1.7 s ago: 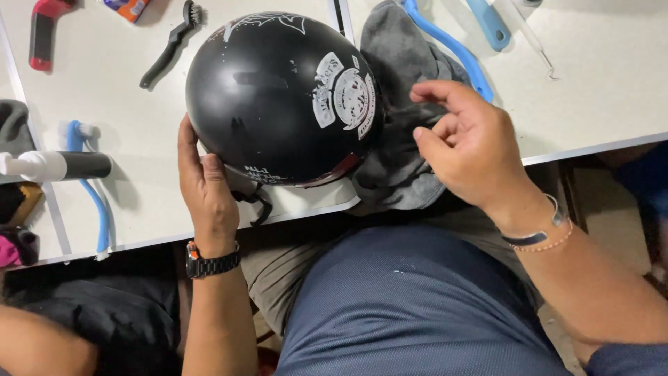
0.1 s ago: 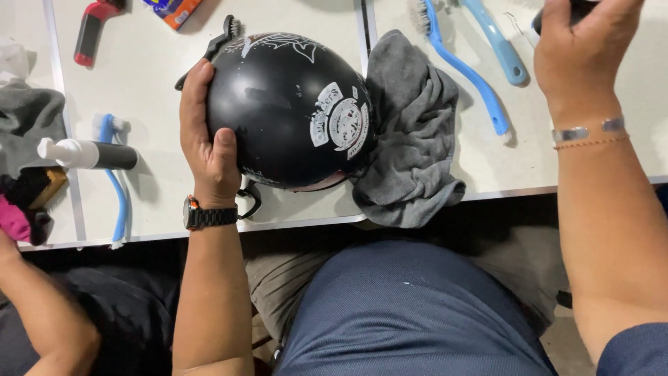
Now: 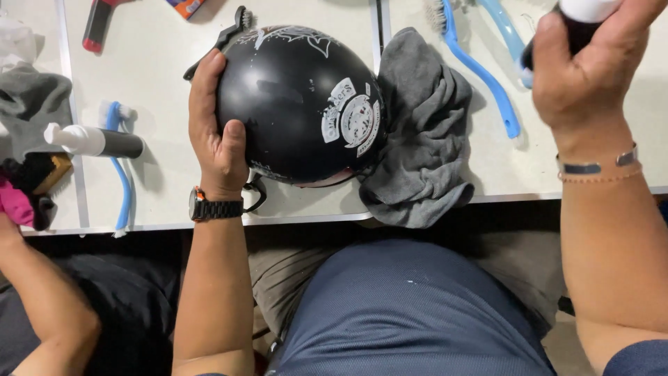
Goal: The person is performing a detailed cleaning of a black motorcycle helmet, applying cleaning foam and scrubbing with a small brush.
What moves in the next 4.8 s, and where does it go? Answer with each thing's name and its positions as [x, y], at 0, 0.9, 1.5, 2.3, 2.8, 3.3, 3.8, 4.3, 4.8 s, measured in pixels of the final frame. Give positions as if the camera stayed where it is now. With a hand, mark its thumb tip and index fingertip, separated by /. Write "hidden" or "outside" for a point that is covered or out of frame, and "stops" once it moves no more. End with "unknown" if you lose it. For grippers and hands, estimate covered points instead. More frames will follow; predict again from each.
black foam pump bottle with white top: [572, 26] [516, 74] [617, 43] stops
blue double-sided scrub brush: [477, 71] [477, 71] [477, 71] [477, 122] [442, 144] [410, 150] [419, 126] [427, 108] [425, 113]
left hand: [234, 123]/[221, 62] [233, 124]/[222, 61] [234, 123]/[197, 66] outside unknown
right hand: [556, 11]/outside [492, 85]/outside [621, 55]/outside [464, 140]/[469, 129] [445, 156]/[432, 157] [416, 142]/[405, 143] [417, 127]/[408, 135] [425, 120]/[407, 128] [425, 124]/[405, 127]

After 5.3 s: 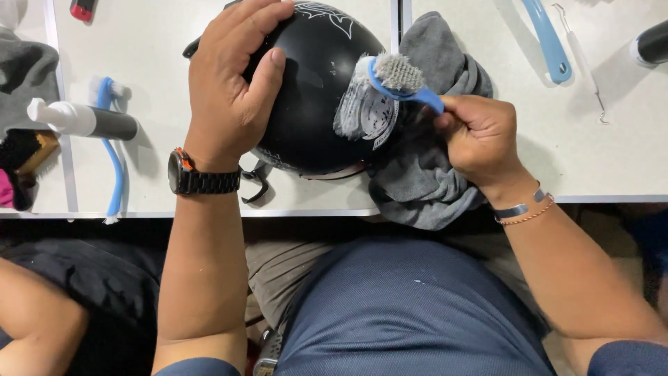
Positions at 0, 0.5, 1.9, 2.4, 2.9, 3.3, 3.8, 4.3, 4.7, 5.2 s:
blue double-sided scrub brush: [441, 109] [447, 95] [439, 107] [438, 111] [442, 103] [430, 139] [423, 152] [442, 129] [436, 127] [410, 77]
right hand: [432, 116]/[418, 121] [451, 118]/[421, 120] [451, 124]/[439, 131] [445, 124]/[439, 134] [447, 127]/[439, 137] [443, 132]/[439, 142] [445, 145]/[432, 152] [462, 128]/[448, 138] [444, 126]/[448, 144] [400, 60]/[441, 74]

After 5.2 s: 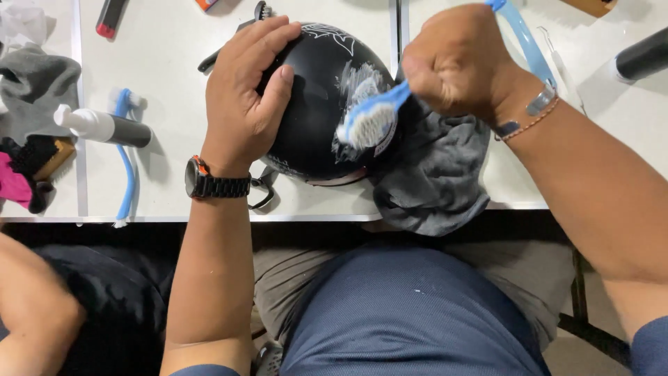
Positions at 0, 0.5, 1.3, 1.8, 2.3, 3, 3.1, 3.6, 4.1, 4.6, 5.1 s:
blue double-sided scrub brush: [411, 86] [415, 76] [417, 78] [418, 68] [426, 57] [432, 119] [433, 108] [434, 110] [433, 113] [435, 104] [436, 108]
right hand: [402, 70]/[440, 85] [404, 55]/[435, 78] [416, 44]/[449, 68] [412, 50]/[438, 73] [422, 53]/[452, 83] [429, 117]/[428, 118] [425, 111]/[428, 132] [439, 120]/[436, 143] [439, 118]/[434, 140] [439, 112]/[437, 133] [442, 119]/[437, 141]

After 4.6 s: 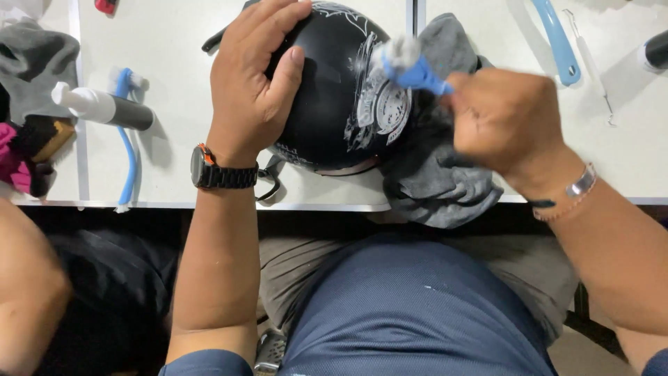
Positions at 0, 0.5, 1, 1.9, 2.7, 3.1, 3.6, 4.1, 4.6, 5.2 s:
blue double-sided scrub brush: [449, 91] [449, 96] [456, 89] [445, 78] [444, 76] [438, 145] [419, 157] [424, 144] [424, 146] [420, 137]
right hand: [453, 99]/[449, 122] [455, 108]/[448, 131] [450, 98]/[450, 110] [458, 75]/[453, 89] [458, 75]/[467, 90] [439, 151]/[452, 172] [420, 161]/[432, 177] [424, 155]/[435, 172] [423, 160]/[437, 179] [420, 143]/[437, 162]

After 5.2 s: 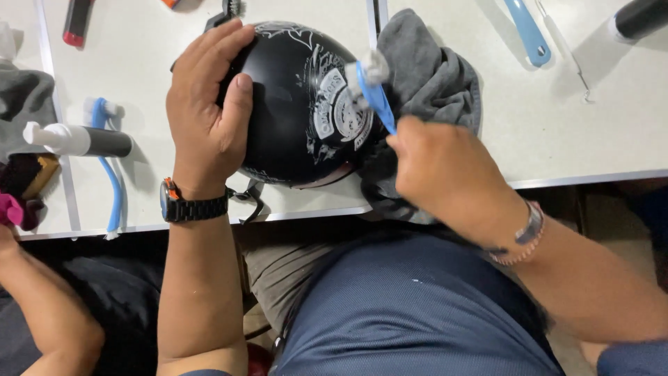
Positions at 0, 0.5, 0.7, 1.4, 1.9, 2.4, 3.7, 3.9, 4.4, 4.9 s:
blue double-sided scrub brush: [395, 133] [397, 168] [401, 179] [411, 187] [463, 136] [427, 105] [422, 93] [423, 102] [419, 83] [409, 61]
right hand: [396, 139]/[414, 157] [398, 182]/[412, 193] [399, 187]/[416, 197] [410, 194]/[431, 199] [455, 142]/[499, 151] [421, 110]/[459, 101] [418, 95]/[450, 101] [421, 99]/[451, 103] [425, 82]/[454, 81] [418, 67]/[439, 69]

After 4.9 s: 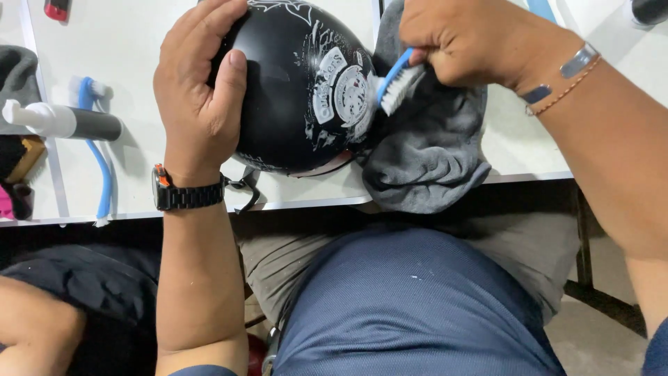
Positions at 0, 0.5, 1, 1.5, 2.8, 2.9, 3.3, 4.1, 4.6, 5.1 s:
blue double-sided scrub brush: [414, 48] [399, 39] [394, 72] [405, 30] [401, 67] [416, 35] [409, 58] [396, 54] [403, 50] [405, 85]
right hand: [423, 54]/[445, 57] [420, 41]/[425, 50] [416, 67]/[431, 69] [424, 48]/[433, 56] [422, 66]/[440, 68] [428, 47]/[451, 48] [420, 59]/[447, 59] [413, 65]/[433, 69] [417, 59]/[440, 62] [416, 84]/[435, 86]

